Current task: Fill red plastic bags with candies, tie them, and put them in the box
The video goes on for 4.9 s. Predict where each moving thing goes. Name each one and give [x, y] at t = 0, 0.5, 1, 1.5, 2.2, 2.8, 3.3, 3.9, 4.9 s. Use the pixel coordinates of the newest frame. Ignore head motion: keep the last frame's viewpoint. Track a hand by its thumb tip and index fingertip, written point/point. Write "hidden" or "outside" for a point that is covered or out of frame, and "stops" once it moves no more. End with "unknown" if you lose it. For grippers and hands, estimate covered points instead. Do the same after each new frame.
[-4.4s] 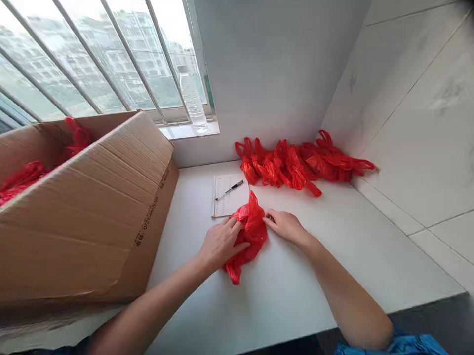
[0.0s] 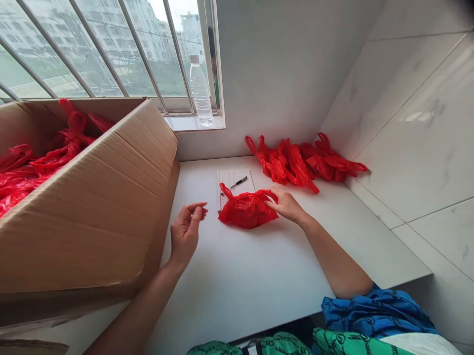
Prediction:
left hand: [200, 208]/[206, 205] [244, 202]/[245, 198] [233, 199]/[239, 196] [252, 217]/[255, 208] [254, 218]/[260, 202] [239, 222]/[244, 227] [240, 209]/[233, 213] [244, 213]/[251, 210] [249, 208]/[242, 207]
right hand: [266, 200]/[260, 192] [258, 202]/[258, 202] [270, 200]/[269, 202] [255, 215]/[253, 208] [269, 201]/[271, 205] [262, 211]/[259, 217] [254, 231]/[255, 204] [260, 213]/[257, 209] [255, 213]/[257, 214]

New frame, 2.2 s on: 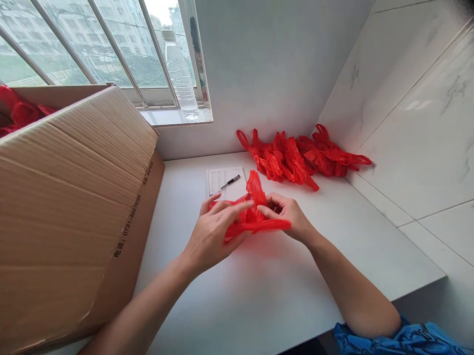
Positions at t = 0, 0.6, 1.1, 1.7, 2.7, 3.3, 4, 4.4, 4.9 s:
red plastic bag of candies: [246, 215] [246, 216] [241, 222] [243, 224] [243, 226] stops
red and gold wrapped candy: hidden hidden hidden hidden [242, 221] [244, 213] [236, 221] [230, 229] [230, 229]
left hand: [245, 228]/[251, 209] [224, 237]/[230, 244] [228, 217]/[221, 221] [234, 222]/[243, 216] [239, 215]/[232, 213] [223, 222]/[219, 221] [227, 238]/[228, 213] [217, 237]/[219, 227] [211, 232]/[228, 216]
right hand: [263, 206]/[265, 211] [254, 220]/[250, 226] [245, 243]/[247, 209] [253, 220]/[249, 214] [247, 222]/[249, 222] [257, 212]/[251, 212] [251, 224]/[247, 211] [257, 227]/[245, 210] [271, 224]/[262, 215]

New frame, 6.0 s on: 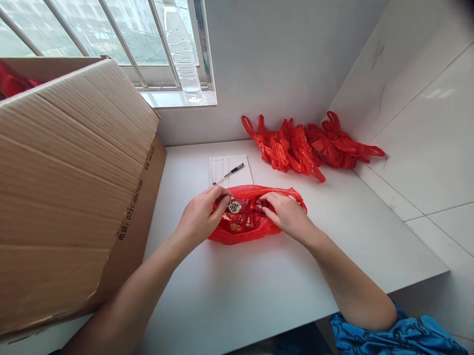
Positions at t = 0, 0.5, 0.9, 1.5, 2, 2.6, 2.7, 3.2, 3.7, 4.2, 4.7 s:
red plastic bag of candies: [247, 215] [248, 215] [248, 216] [247, 215] [245, 214] [247, 218] [248, 218] [245, 212] [254, 197] [241, 211] [247, 209]
red candy with white label: [260, 205] [263, 196] [251, 203] [245, 205] [245, 205] hidden hidden hidden hidden hidden hidden
left hand: [228, 198]/[228, 204] [231, 204]/[235, 195] [244, 205]/[239, 216] [234, 206]/[234, 206] [216, 199]/[217, 195] [206, 230]/[201, 236] [202, 224]/[200, 231] [208, 230]/[201, 237] [186, 135]/[186, 138] [235, 172]/[238, 165] [235, 170]/[244, 181]
right hand: [264, 208]/[259, 204] [271, 194]/[262, 191] [261, 196]/[252, 195] [267, 203]/[262, 199] [276, 193]/[268, 185] [309, 200]/[310, 206] [305, 195]/[307, 201] [287, 162]/[287, 167] [332, 122]/[324, 107] [234, 185]/[234, 155] [255, 163]/[250, 146]

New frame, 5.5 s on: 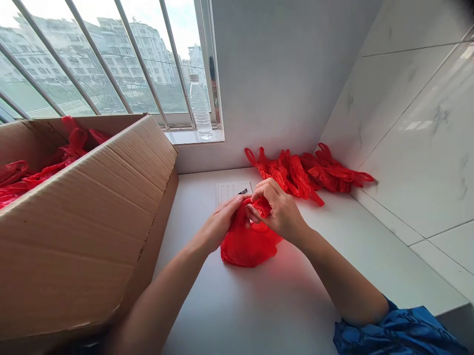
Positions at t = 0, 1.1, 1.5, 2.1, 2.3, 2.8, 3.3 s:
left hand: [243, 196]/[257, 199] [221, 217]/[223, 214] [251, 240]/[253, 220] [250, 245]/[251, 225] [251, 245]/[251, 228] [249, 240]/[248, 235] [227, 226]/[217, 206]
right hand: [253, 204]/[255, 201] [295, 248]/[291, 222] [247, 252]/[246, 213] [248, 254]/[247, 221] [248, 253]/[247, 222] [250, 256]/[250, 215] [266, 229]/[262, 213]

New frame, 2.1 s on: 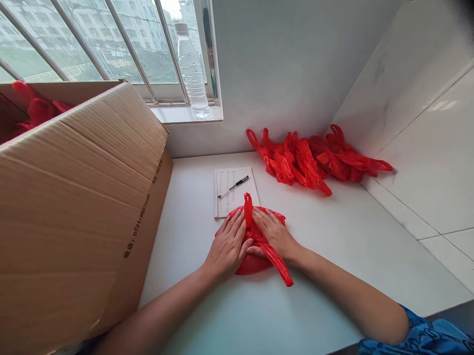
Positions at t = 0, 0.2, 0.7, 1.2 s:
left hand: [251, 239]/[252, 217] [251, 239]/[251, 220] [249, 236]/[248, 230] [225, 221]/[213, 198]
right hand: [248, 247]/[247, 213] [248, 247]/[247, 214] [251, 253]/[251, 208] [269, 224]/[264, 205]

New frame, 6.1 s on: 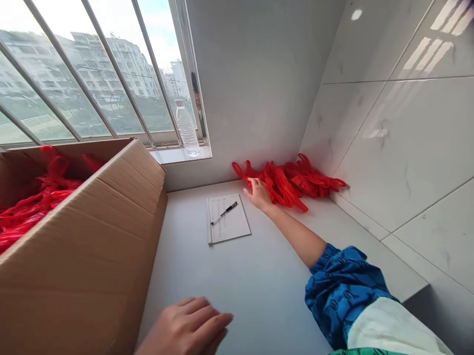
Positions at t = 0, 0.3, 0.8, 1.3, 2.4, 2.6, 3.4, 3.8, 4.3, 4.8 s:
red plastic bag of candies: [258, 183] [263, 185] [242, 219] [245, 238] [233, 262] [235, 253] [244, 251] [246, 248] [253, 243] [258, 242]
left hand: [228, 329]/[241, 329] [238, 322]/[249, 325] [223, 240]/[227, 233] [226, 242]/[229, 239] [231, 257]/[232, 261] [223, 251]/[224, 256] [233, 243]/[235, 244] [227, 240]/[223, 225] [219, 241]/[210, 254] [221, 258]/[226, 252]
right hand: [246, 191]/[249, 182] [261, 186]/[262, 182] [250, 204]/[244, 201] [258, 223]/[257, 217] [245, 257]/[245, 254] [259, 242]/[256, 246] [260, 237]/[257, 238] [265, 227]/[266, 216] [289, 210]/[279, 205] [299, 223]/[296, 217]

